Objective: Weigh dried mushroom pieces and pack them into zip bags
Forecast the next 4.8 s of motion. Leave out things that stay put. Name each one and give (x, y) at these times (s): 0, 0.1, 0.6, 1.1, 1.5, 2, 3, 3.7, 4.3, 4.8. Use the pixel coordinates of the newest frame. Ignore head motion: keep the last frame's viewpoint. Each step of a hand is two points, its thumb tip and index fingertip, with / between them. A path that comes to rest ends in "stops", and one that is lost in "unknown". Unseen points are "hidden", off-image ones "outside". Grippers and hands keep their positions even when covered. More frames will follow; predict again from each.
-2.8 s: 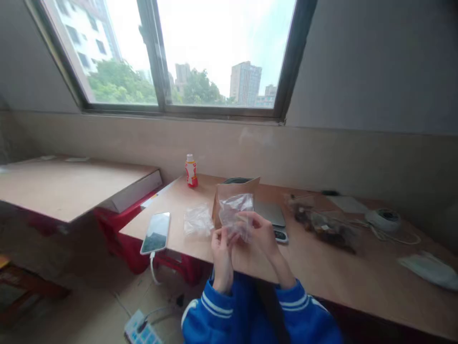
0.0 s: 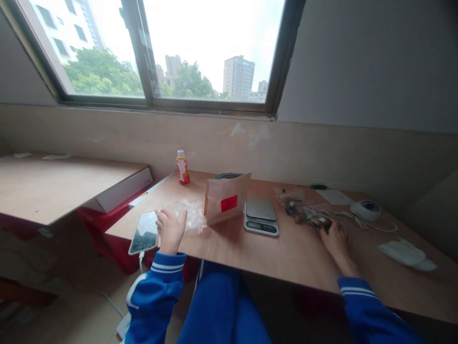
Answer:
clear zip bag for mushrooms: (319, 219) (318, 217) (331, 200) (264, 231) (237, 237) (234, 231) (255, 233) (251, 232) (246, 238) (236, 231)
pale dried mushroom slices: hidden hidden (319, 206) (262, 238) hidden hidden (250, 229) (253, 231) (256, 233) (259, 222)
left hand: (185, 210)/(167, 207) (185, 209)/(161, 202) (203, 230)/(203, 218) (229, 229)/(231, 221) (235, 229)/(228, 235) (239, 230)/(239, 236) (240, 234)/(250, 226) (242, 235)/(244, 224) (235, 231)/(242, 227) (225, 226)/(234, 220)
right hand: (322, 226)/(327, 219) (326, 224)/(331, 218) (343, 200)/(339, 198) (271, 223)/(258, 224) (249, 223)/(249, 222) (239, 236)/(238, 237) (275, 219)/(268, 219) (245, 234)/(244, 221) (245, 233)/(245, 225) (261, 222)/(264, 218)

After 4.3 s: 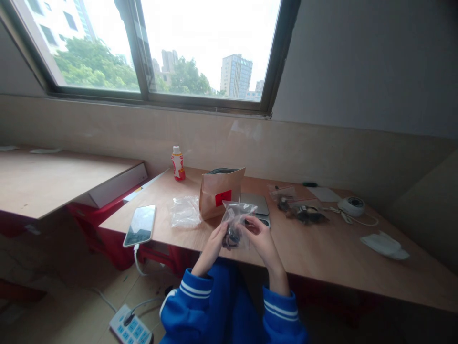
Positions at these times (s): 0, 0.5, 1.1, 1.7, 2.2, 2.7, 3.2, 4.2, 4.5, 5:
clear zip bag for mushrooms: (237, 226) (229, 219) (224, 216) (216, 216) (215, 213) (215, 212) (214, 210) (212, 207) (217, 211) (214, 208)
pale dried mushroom slices: (248, 225) (251, 215) (246, 198) (220, 172) hidden hidden hidden hidden hidden hidden
dark dried mushroom pieces: (230, 240) (227, 233) (225, 230) (216, 230) (218, 224) (222, 222) (246, 166) hidden hidden hidden
left hand: (228, 222)/(235, 220) (219, 218)/(228, 213) (218, 220)/(226, 215) (212, 220)/(218, 213) (215, 226)/(214, 208) (222, 224)/(222, 214) (214, 222)/(212, 210) (221, 228)/(215, 210) (222, 228)/(218, 211) (218, 226)/(213, 210)
right hand: (238, 225)/(238, 218) (253, 214)/(256, 211) (255, 199)/(257, 196) (223, 176)/(218, 172) (232, 198)/(224, 203) (218, 219)/(215, 213) (241, 168)/(248, 162) (227, 203)/(221, 207) (224, 222)/(220, 218) (234, 190)/(233, 189)

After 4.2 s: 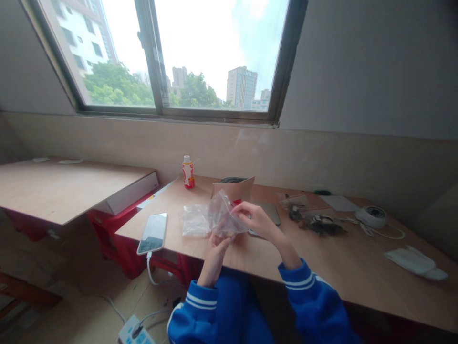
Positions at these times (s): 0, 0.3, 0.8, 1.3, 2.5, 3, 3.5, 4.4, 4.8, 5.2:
clear zip bag for mushrooms: (225, 216) (229, 219) (226, 216) (225, 215) (252, 235) (199, 213) (197, 219) stops
clear zip bag for mushrooms: (325, 225) (325, 225) (325, 225) (325, 225) (325, 225) (324, 222) (321, 215) (252, 245) (240, 235) (239, 237)
left hand: (233, 236)/(226, 218) (234, 237)/(228, 219) (229, 235)/(224, 218) (224, 235)/(222, 224) (243, 237)/(241, 232) (198, 207)/(191, 207) (208, 214)/(205, 209) (247, 234)/(250, 240) (248, 230)/(247, 242) (251, 236)/(250, 247)
right hand: (238, 212)/(232, 215) (235, 231)/(231, 227) (245, 198)/(244, 198) (244, 189)/(240, 184) (260, 223)/(256, 219) (318, 226)/(323, 222) (336, 216)/(334, 215) (268, 246)/(262, 243) (248, 243)/(247, 243) (249, 243)/(249, 249)

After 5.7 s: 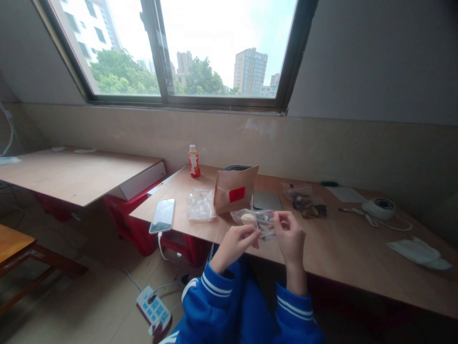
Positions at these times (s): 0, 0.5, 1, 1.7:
clear zip bag for mushrooms: (256, 223) (262, 221) (246, 220) (250, 224)
left hand: (260, 232)/(258, 249) (243, 224)/(254, 215) (236, 216)/(239, 208) (243, 220)/(243, 212)
right hand: (274, 214)/(274, 218) (283, 210)/(281, 212) (259, 218)/(253, 214) (248, 226)/(251, 215)

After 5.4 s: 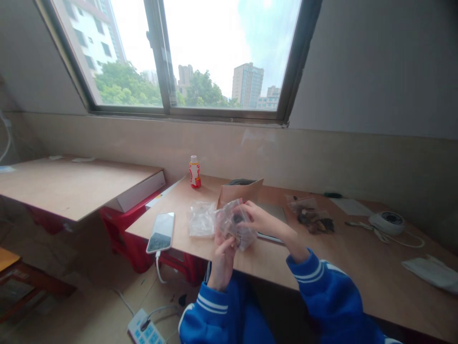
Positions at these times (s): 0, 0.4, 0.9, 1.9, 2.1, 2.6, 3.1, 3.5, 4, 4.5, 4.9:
clear zip bag for mushrooms: (235, 225) (236, 222) (232, 223) (232, 218) (235, 219) (235, 220) (236, 220) (232, 227) (192, 213) (206, 219) (206, 219)
clear zip bag for mushrooms: (317, 222) (317, 222) (317, 222) (317, 222) (317, 222) (317, 222) (317, 222) (317, 222) (317, 222) (315, 216) (314, 209)
brown dried mushroom pieces: (240, 218) (242, 228) (242, 226) (247, 187) (246, 170) (240, 181) hidden hidden hidden hidden hidden
left hand: (234, 235)/(219, 215) (237, 233)/(232, 219) (234, 233)/(230, 231) (229, 229)/(227, 231) (231, 230)/(230, 233) (230, 230)/(228, 232) (231, 230)/(228, 222) (227, 231)/(226, 226) (184, 222)/(183, 218) (201, 209)/(196, 199) (215, 213)/(213, 211)
right hand: (237, 225)/(232, 216) (239, 225)/(235, 222) (237, 232)/(238, 227) (243, 187)/(245, 192) (245, 167)/(244, 172) (247, 182)/(239, 185) (237, 199)/(234, 195) (242, 204)/(242, 209) (286, 208)/(286, 205) (315, 220)/(319, 209) (326, 214)/(322, 208)

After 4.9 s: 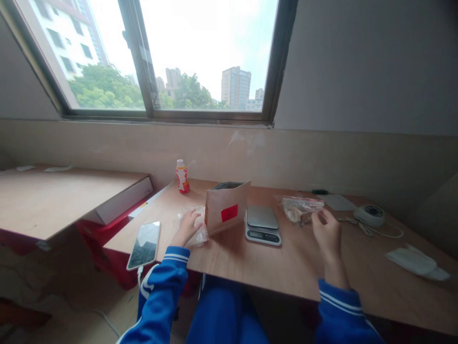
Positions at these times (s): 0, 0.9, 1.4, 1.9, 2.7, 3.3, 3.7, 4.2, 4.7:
clear zip bag for mushrooms: (301, 209) (252, 287) (248, 272) (263, 262) (280, 278) (260, 265) (263, 280) (245, 269) (244, 266)
left hand: (203, 220)/(202, 218) (236, 240)/(235, 244) (244, 244)/(244, 258) (241, 242)/(246, 254) (246, 251)/(241, 271) (235, 240)/(226, 225) (231, 244)/(230, 224) (223, 241)/(217, 224) (227, 238)/(238, 230)
right hand: (313, 213)/(309, 207) (255, 258)/(241, 253) (247, 250)/(242, 258) (261, 240)/(253, 239) (288, 232)/(283, 233) (274, 234)/(276, 224) (251, 247)/(249, 227) (245, 245)/(247, 239) (247, 246)/(249, 240)

